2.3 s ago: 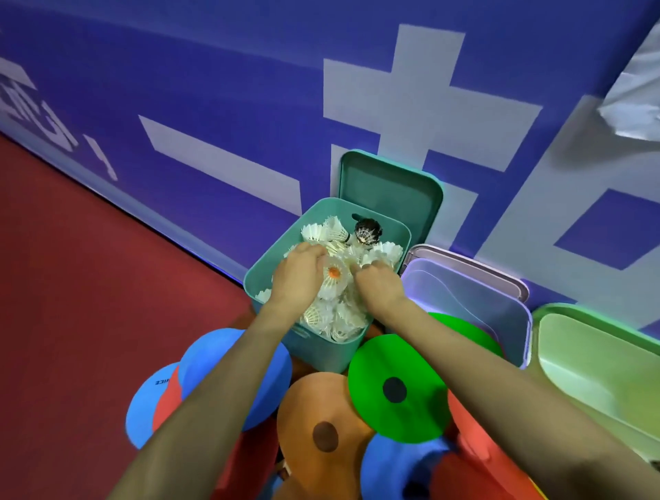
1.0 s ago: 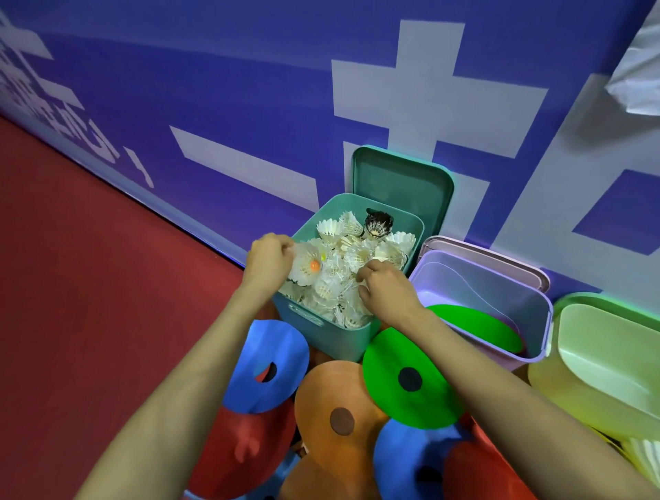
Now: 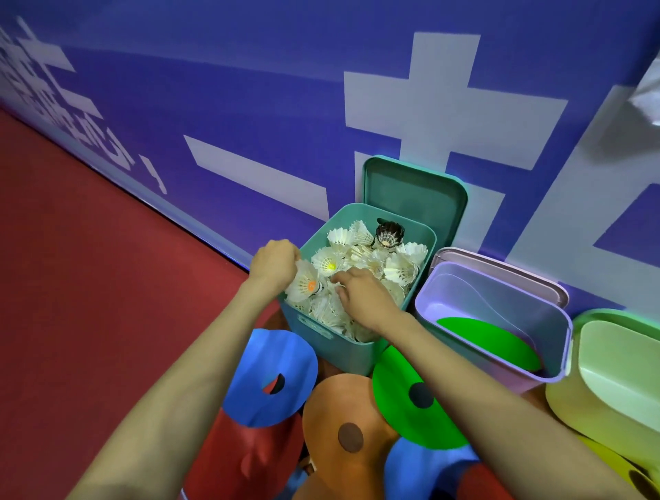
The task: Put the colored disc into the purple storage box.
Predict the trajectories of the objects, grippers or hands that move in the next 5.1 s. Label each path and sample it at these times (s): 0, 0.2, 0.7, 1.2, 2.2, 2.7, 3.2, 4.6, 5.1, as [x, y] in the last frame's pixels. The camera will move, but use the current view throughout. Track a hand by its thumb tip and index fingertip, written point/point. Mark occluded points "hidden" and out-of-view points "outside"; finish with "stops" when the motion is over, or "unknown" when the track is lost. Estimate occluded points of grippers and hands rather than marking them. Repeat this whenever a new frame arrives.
white feather shuttlecock: hidden hidden hidden outside outside outside outside [320, 258] [313, 274]
left hand: [284, 263]/[299, 258] [277, 268]/[290, 263] [285, 275]/[294, 273] [327, 293]/[328, 279] outside outside outside [312, 264]/[312, 266] [303, 287]/[313, 287]
right hand: [340, 286]/[333, 276] [340, 287]/[312, 274] [333, 276]/[334, 266] [358, 305]/[357, 289] outside outside outside [395, 282]/[392, 284] [380, 300]/[390, 295]

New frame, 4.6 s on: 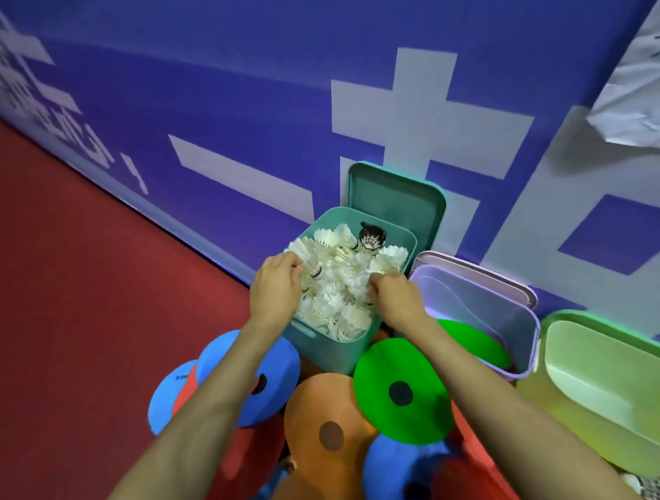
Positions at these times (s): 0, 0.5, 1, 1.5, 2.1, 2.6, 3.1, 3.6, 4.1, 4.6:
white feather shuttlecock: [305, 258] [298, 275] [300, 275] hidden hidden hidden hidden hidden hidden hidden
black feather shuttlecock: [648, 485] [648, 485] [648, 485] [648, 485] [630, 482] [621, 483] [628, 490] outside outside [457, 411]
white feather shuttlecock: outside outside outside outside outside outside outside outside outside [395, 414]
left hand: [297, 264]/[297, 266] [288, 287]/[297, 287] [303, 297]/[308, 290] [499, 419]/[508, 402] [656, 498]/[649, 488] [626, 493]/[620, 492] [618, 484]/[626, 475] outside outside [384, 399]/[380, 395]
right hand: [377, 282]/[374, 284] [363, 300]/[372, 295] [364, 305]/[366, 291] [561, 414]/[561, 400] outside outside outside outside outside [479, 443]/[476, 420]

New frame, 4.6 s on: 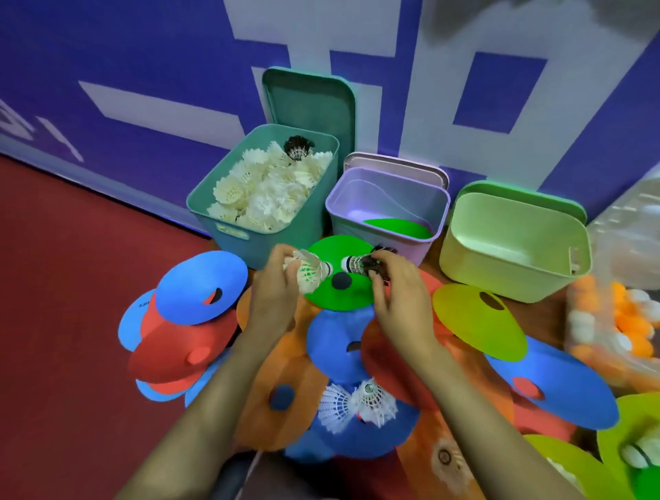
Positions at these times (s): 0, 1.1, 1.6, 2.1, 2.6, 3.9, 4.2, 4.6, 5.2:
black feather shuttlecock: [367, 265] [259, 148] stops
white feather shuttlecock: [309, 270] [251, 172] [258, 169] [248, 169] stops
white plastic shuttlecock with blue band: [336, 406] [336, 406] [336, 406] [336, 406] [336, 406] [337, 405] [316, 379] [319, 373] [301, 269]
frayed white shuttlecock: [374, 402] [374, 402] [374, 402] [374, 402] [374, 402] [377, 401] [369, 406] [354, 414] [349, 281]
left hand: [298, 259]/[296, 258] [239, 173]/[240, 167] [252, 178]/[253, 170] [320, 277]/[322, 274] [351, 379]/[349, 356] [334, 385]/[338, 385] [310, 361]/[313, 363] [314, 357]/[319, 361] [287, 259]/[278, 257]
right hand: [376, 276]/[373, 261] [269, 153]/[256, 148] [283, 164]/[271, 153] [347, 257]/[342, 243] [363, 395]/[372, 368] [375, 390]/[373, 388] [374, 396]/[363, 381] [353, 405]/[338, 397] [347, 261]/[350, 259]

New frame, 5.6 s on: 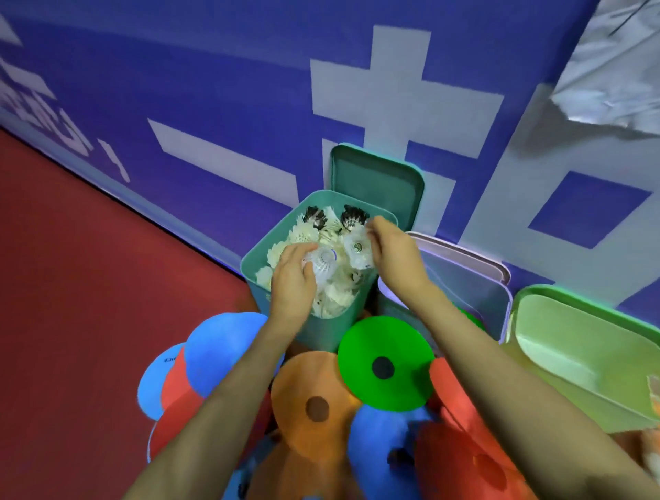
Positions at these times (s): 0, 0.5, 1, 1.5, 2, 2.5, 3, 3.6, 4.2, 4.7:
white plastic shuttlecock with blue band: [321, 264] [312, 268] [311, 285] [320, 291] [308, 297] stops
frayed white shuttlecock: [358, 246] [333, 231] [330, 222] stops
red disc cone: [456, 397] [456, 397] [456, 397] [456, 397] [456, 397] [456, 397] [466, 400] [471, 391] [508, 339] [443, 300]
yellow disc cone: [546, 450] [546, 450] [546, 450] [546, 450] [546, 450] [546, 450] [545, 449] [536, 419] [586, 363] [544, 308]
left hand: [304, 264]/[315, 245] [288, 265]/[308, 250] [285, 289]/[309, 281] [302, 292]/[307, 297] [362, 313]/[362, 303] [439, 449]/[435, 421] [454, 413]/[466, 389] [477, 401]/[470, 399] [499, 353]/[478, 362] [450, 301]/[432, 305]
right hand: [371, 233]/[370, 232] [353, 226]/[340, 218] [341, 225]/[342, 205] [343, 269]/[340, 258] [385, 323]/[384, 312] [513, 486]/[519, 461] [532, 473]/[538, 408] [539, 441]/[542, 404] [607, 351]/[604, 330] [554, 283]/[560, 280]

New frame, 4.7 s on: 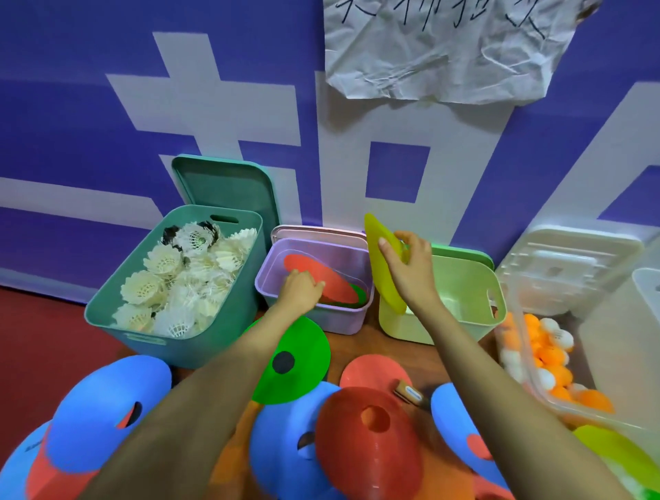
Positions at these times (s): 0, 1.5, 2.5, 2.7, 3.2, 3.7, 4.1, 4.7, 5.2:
red disc cone: [323, 280] [286, 285] stops
yellow disc cone: [385, 263] [318, 291] [316, 296] [316, 296] [316, 296] hidden hidden hidden hidden
green disc cone: [286, 358] [286, 358] [279, 352] [283, 353] [313, 259] [316, 289] [322, 293] stops
red disc cone: [368, 443] [368, 443] [368, 443] [368, 443] [368, 443] [368, 443] [369, 439] [365, 380] [337, 276]
left hand: [320, 280]/[308, 289] [299, 287]/[301, 289] [257, 377]/[267, 369] [281, 367]/[278, 359] [277, 270]/[274, 241] [304, 300]/[311, 281] [327, 392]/[310, 376] [330, 374]/[342, 354] [297, 259]/[311, 243]
right hand: [381, 240]/[390, 235] [338, 284]/[346, 291] [336, 366]/[315, 356] [319, 359]/[323, 347] [330, 252]/[333, 244] [331, 294]/[335, 297] [365, 389]/[370, 381] [382, 366]/[382, 344] [343, 276]/[353, 228]

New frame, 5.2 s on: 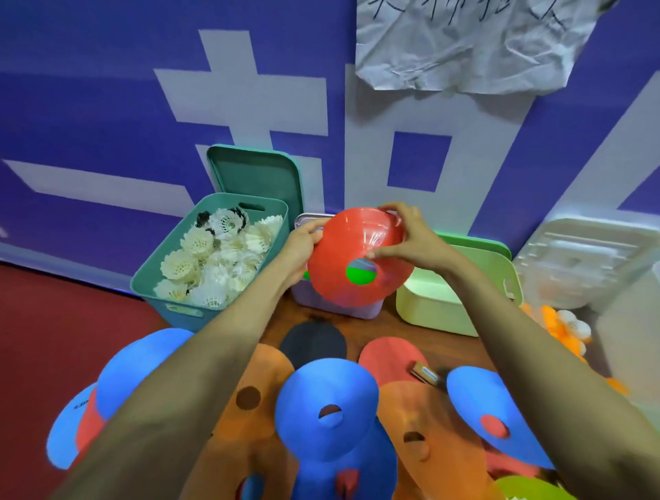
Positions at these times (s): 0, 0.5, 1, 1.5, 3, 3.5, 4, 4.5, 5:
red disc cone: [360, 257] [345, 277] [310, 269] stops
blue disc cone: [327, 409] [327, 409] [327, 409] [318, 397] [338, 272] [341, 279] stops
orange disc cone: [251, 394] [251, 394] [251, 394] [251, 394] [251, 394] [251, 394] [242, 393] [258, 370] [269, 360]
blue disc cone: [142, 371] [142, 371] [142, 371] [142, 371] [142, 371] [142, 371] [142, 371] [148, 373] [171, 372]
left hand: [322, 240]/[336, 227] [318, 265]/[329, 261] [304, 338]/[307, 328] [297, 409]/[290, 392] [331, 270]/[333, 277] [282, 348]/[283, 335] [213, 417]/[229, 386] [186, 395]/[180, 378] [203, 413]/[198, 370]
right hand: [367, 255]/[377, 212] [350, 274]/[350, 280] [363, 323]/[364, 320] [367, 368]/[360, 369] [352, 275]/[360, 285] [315, 319]/[316, 313] [285, 373]/[285, 348] [299, 340]/[296, 348] [310, 353]/[305, 344]

